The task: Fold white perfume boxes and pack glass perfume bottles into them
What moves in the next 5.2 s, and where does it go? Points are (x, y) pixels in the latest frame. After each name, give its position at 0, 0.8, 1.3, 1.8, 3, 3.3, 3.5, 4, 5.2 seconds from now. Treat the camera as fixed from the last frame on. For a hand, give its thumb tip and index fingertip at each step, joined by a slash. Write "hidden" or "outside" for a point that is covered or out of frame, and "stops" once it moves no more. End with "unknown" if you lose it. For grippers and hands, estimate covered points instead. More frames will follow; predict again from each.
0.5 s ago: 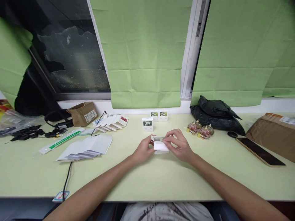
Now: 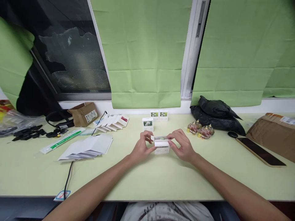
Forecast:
left hand: (156, 145)/(151, 137) (156, 143)/(152, 135) (156, 144)/(158, 138) (156, 144)/(157, 139) (159, 144)/(164, 137) (163, 151)/(163, 137) (165, 156)/(162, 136) stops
right hand: (170, 142)/(167, 139) (168, 143)/(166, 139) (168, 142)/(166, 138) (171, 140)/(169, 136) (169, 139)/(167, 136) (169, 140)/(165, 137) (168, 142)/(164, 139) (165, 142)/(164, 135) (163, 143)/(162, 139)

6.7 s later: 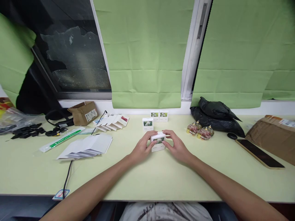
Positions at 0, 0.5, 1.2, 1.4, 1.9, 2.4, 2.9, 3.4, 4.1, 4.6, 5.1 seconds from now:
white perfume box with green flower picture: (158, 142) (158, 142) (167, 131) (167, 130) (167, 128) (164, 128) (163, 124) stops
white perfume box with green flower picture: (148, 125) (148, 125) (148, 125) (148, 125) (151, 125) (152, 125) (153, 124) (153, 125) (153, 125) (153, 125) (155, 123)
left hand: (155, 141)/(158, 134) (154, 139)/(156, 134) (141, 129)/(137, 123) (144, 131)/(142, 124) (146, 132)/(146, 124) (146, 133)/(146, 125) (149, 130)/(148, 125) (149, 129)/(147, 125) (148, 130)/(148, 127) (149, 132)/(149, 127) (150, 133)/(150, 124)
right hand: (165, 141)/(162, 133) (164, 142)/(162, 134) (171, 135)/(173, 125) (172, 133)/(172, 126) (171, 132)/(173, 130) (168, 134)/(171, 134) (167, 129)/(167, 124) (169, 130)/(167, 123) (170, 129)/(170, 129) (171, 130)/(170, 129) (171, 128)/(169, 126)

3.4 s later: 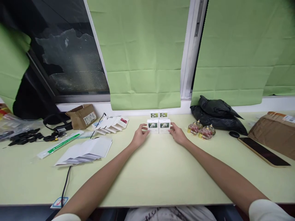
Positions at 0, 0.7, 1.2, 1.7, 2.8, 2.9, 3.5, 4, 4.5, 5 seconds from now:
white perfume box with green flower picture: (165, 126) (165, 126) (165, 126) (165, 124) (164, 119) stops
white perfume box with green flower picture: (153, 126) (154, 126) (153, 126) (155, 124) (154, 119) stops
left hand: (149, 130)/(147, 126) (148, 131)/(148, 128) (149, 133)/(150, 128) (151, 134)/(151, 125) (150, 132)/(153, 126) (150, 131)/(154, 127) (151, 130)/(153, 125) (153, 130)/(153, 123) (153, 130)/(153, 124) (152, 132)/(152, 129)
right hand: (170, 130)/(168, 124) (171, 130)/(171, 129) (172, 130)/(171, 129) (172, 129)/(170, 126) (169, 130)/(167, 123) (169, 130)/(167, 122) (165, 131)/(166, 123) (163, 131)/(164, 123) (163, 130)/(164, 122) (166, 130)/(165, 127)

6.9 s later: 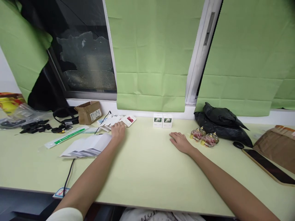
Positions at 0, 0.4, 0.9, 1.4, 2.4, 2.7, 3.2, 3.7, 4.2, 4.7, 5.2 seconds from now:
white perfume box with red flower picture: (129, 120) (128, 121) (136, 128) (161, 140) (164, 140) (164, 139) (162, 137) stops
left hand: (124, 129)/(123, 124) (125, 130)/(125, 125) (141, 135)/(142, 135) (162, 144)/(165, 142) (156, 141)/(160, 136) (156, 138)/(157, 133) (160, 136)/(155, 139) (159, 137)/(160, 140) (160, 138)/(162, 139) (159, 137)/(161, 138) (158, 135)/(158, 139)
right hand: (171, 139)/(170, 136) (171, 139)/(170, 136) (171, 139)/(169, 136) (171, 139)/(169, 135) (170, 137)/(170, 139) (169, 135)/(170, 135) (169, 137)/(166, 135) (168, 138)/(168, 139) (166, 139)/(164, 140) (166, 138)/(165, 140) (166, 137)/(168, 141)

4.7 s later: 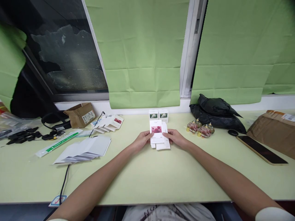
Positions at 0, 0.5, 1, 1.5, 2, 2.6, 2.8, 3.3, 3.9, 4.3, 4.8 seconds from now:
left hand: (155, 133)/(158, 134) (155, 132)/(155, 135) (155, 132)/(155, 134) (152, 133)/(153, 127) (153, 140)/(158, 133) (153, 143)/(158, 133) (153, 143)/(158, 134) (156, 141)/(158, 134) stops
right hand: (163, 134)/(162, 136) (163, 133)/(165, 136) (164, 133)/(163, 136) (164, 131)/(163, 134) (165, 133)/(164, 131) (166, 142)/(161, 131) (165, 141)/(161, 132) (165, 142)/(160, 133) (166, 139)/(160, 132) stops

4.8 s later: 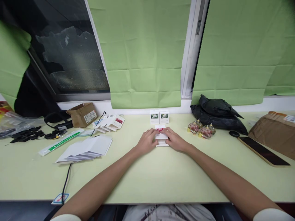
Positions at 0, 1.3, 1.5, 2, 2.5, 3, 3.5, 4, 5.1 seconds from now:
left hand: (155, 140)/(161, 134) (158, 143)/(160, 133) (158, 141)/(160, 133) (157, 139)/(160, 134) (157, 138)/(159, 133) (158, 141)/(160, 133) (158, 139)/(159, 134) (157, 139)/(158, 132) (155, 134)/(155, 132)
right hand: (168, 140)/(159, 132) (166, 140)/(164, 131) (166, 139)/(164, 131) (166, 137)/(163, 131) (165, 137)/(162, 132) (165, 137)/(162, 133) (165, 139)/(162, 134) (165, 137)/(163, 132) (167, 130)/(165, 131)

